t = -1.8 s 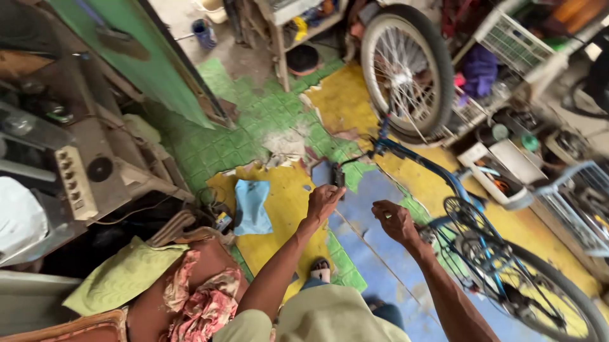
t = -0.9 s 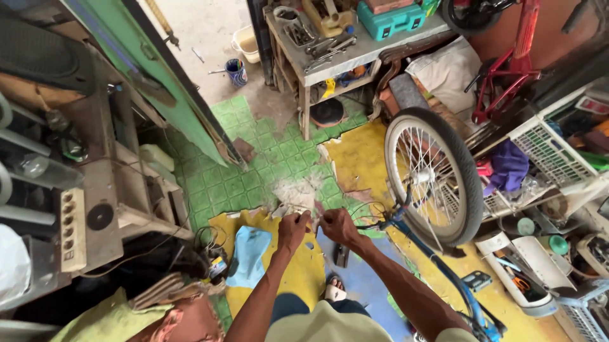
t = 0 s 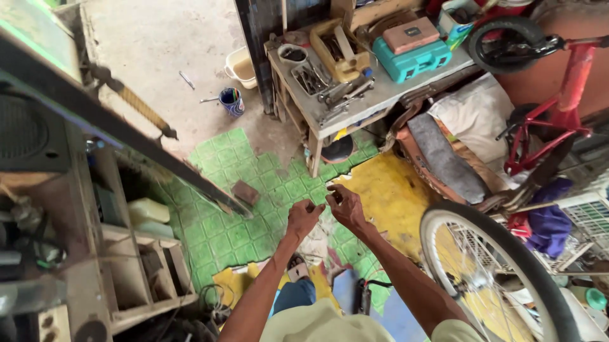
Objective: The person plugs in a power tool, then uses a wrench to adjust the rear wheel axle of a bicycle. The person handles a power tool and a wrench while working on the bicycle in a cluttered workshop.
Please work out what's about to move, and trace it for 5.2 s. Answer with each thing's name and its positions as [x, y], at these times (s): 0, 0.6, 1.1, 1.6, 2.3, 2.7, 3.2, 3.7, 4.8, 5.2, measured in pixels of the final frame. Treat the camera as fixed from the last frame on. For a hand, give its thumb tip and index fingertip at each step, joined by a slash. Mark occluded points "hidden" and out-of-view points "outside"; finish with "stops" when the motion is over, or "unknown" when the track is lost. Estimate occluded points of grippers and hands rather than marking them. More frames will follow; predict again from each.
bunch of silver combination wrenches: [359, 90] [359, 90] [359, 90] [359, 90] [359, 90] [359, 90] [359, 90] [367, 88] [380, 113] [403, 135]
offset ring wrench: hidden hidden [335, 123] [335, 123] [343, 124] [349, 126] [367, 112] [364, 104] [375, 124] [396, 145]
left hand: [323, 207]/[314, 215] [323, 159]/[312, 152] [335, 129]/[322, 124] [333, 118]/[323, 111] [327, 117]/[327, 112] [324, 103]/[320, 101] [326, 89]/[324, 92] [332, 86]/[330, 90] [370, 124]/[366, 131] [395, 116]/[387, 131]
right hand: [328, 197]/[330, 189] [329, 143]/[333, 132] [348, 112]/[348, 101] [350, 102]/[341, 96] [353, 109]/[351, 102] [344, 111]/[344, 107] [357, 90]/[363, 96] [350, 73]/[362, 85] [379, 99]/[372, 104] [401, 124]/[393, 127]

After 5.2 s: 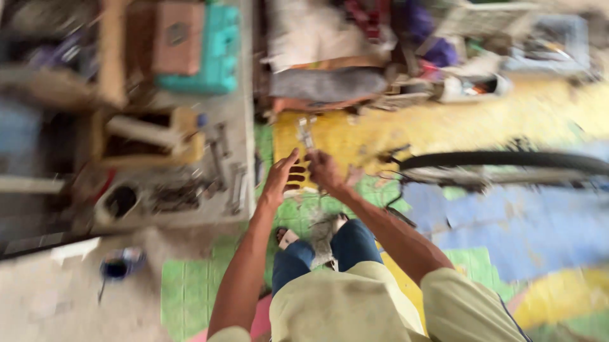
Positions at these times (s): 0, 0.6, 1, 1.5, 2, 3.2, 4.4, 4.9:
bunch of silver combination wrenches: [307, 141] [412, 146] [513, 167] [572, 223] outside outside outside outside
offset ring wrench: [310, 150] [416, 169] [516, 179] [565, 235] outside outside outside outside
left hand: [296, 151]/[303, 163] [434, 155]/[430, 159] [516, 174]/[486, 178] [575, 233]/[537, 225] outside outside outside outside
right hand: [305, 146]/[300, 153] [413, 158]/[405, 162] [508, 175]/[490, 180] [557, 228]/[541, 235] outside outside outside outside

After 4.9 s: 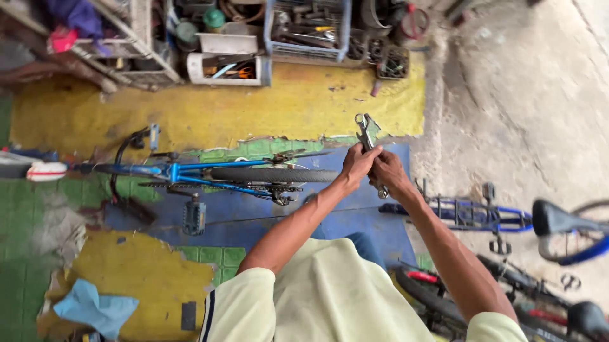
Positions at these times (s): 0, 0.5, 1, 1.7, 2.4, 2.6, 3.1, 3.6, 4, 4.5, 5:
bunch of silver combination wrenches: [368, 144] [314, 101] [291, 102] [282, 116] [319, 111] [328, 117] [327, 124] [330, 128] [328, 128] [329, 130] [335, 128]
offset ring wrench: [374, 159] [324, 111] [304, 102] [293, 112] [329, 107] [338, 113] [336, 120] [339, 123] [338, 123] [338, 125] [344, 122]
left hand: [383, 142]/[378, 151] [321, 97]/[324, 106] [295, 91]/[301, 99] [272, 124]/[274, 128] [313, 158]/[303, 181] [309, 156]/[296, 183] [298, 164]/[292, 182] [312, 163]/[303, 185] [307, 164]/[304, 182] [309, 167]/[307, 182] [314, 162]/[316, 181]
right hand: [369, 152]/[367, 163] [319, 109]/[319, 120] [298, 104]/[303, 113] [290, 121]/[300, 122] [320, 115]/[328, 118] [327, 121]/[339, 123] [332, 126]/[341, 126] [335, 130]/[344, 129] [334, 130]/[343, 130] [335, 132]/[344, 131] [340, 130]/[349, 129]

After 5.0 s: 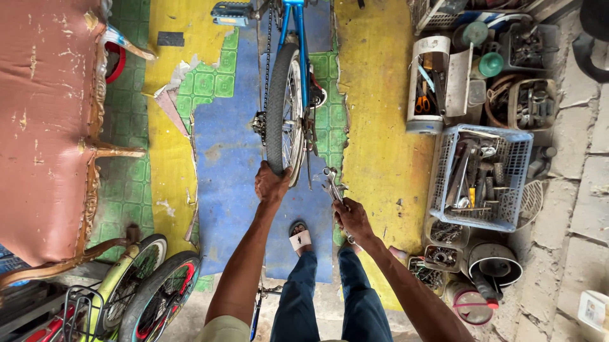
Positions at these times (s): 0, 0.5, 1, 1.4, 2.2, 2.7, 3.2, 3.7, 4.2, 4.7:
bunch of silver combination wrenches: [335, 194] [329, 187] [312, 183] [295, 173] [265, 163] [266, 155] [263, 153] stops
offset ring wrench: [341, 205] [335, 199] [328, 196] [333, 182] [336, 160] [324, 155] [320, 146] [319, 143] [331, 141] [331, 141]
left hand: [294, 165]/[273, 165] [302, 175]/[300, 195] [316, 177]/[322, 187] [304, 166]/[302, 174] [293, 157]/[265, 154] [284, 153]/[268, 156] [284, 153]/[266, 152] stops
right hand: [332, 199]/[332, 210] [326, 193]/[323, 202] [323, 194]/[316, 194] [327, 179]/[315, 179] [333, 151]/[328, 157] [321, 137]/[316, 147] [318, 130]/[316, 137] [316, 131]/[312, 135] [328, 133]/[323, 137] [328, 145]/[329, 135]

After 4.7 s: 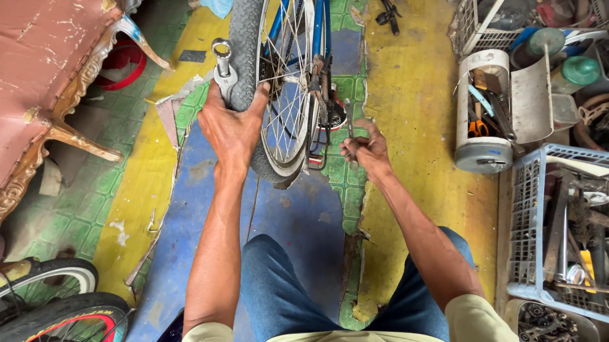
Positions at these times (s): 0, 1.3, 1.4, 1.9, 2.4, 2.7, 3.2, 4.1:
bunch of silver combination wrenches: [225, 82] [328, 109] [329, 87] [358, 20] [271, 50] [238, 57] [247, 62] [247, 64]
offset ring wrench: [350, 131] [355, 127] [354, 137] [349, 141] [336, 125] [331, 130] [335, 135] [322, 141]
metal bicycle kickstand: [309, 133] hidden hidden [341, 72] [346, 37] stops
left hand: [264, 84]/[234, 76] [334, 125]/[332, 106] [346, 104]/[341, 95] [385, 4]/outside [311, 15]/outside [269, 39]/[232, 25] [262, 59]/[229, 30] [268, 54]/[240, 39]
right hand: [346, 137]/[348, 122] [343, 132]/[343, 144] [345, 132]/[340, 141] [347, 124]/[333, 134] [335, 114]/[320, 125] [329, 112]/[314, 125] [330, 109]/[316, 122] [335, 110]/[332, 119]

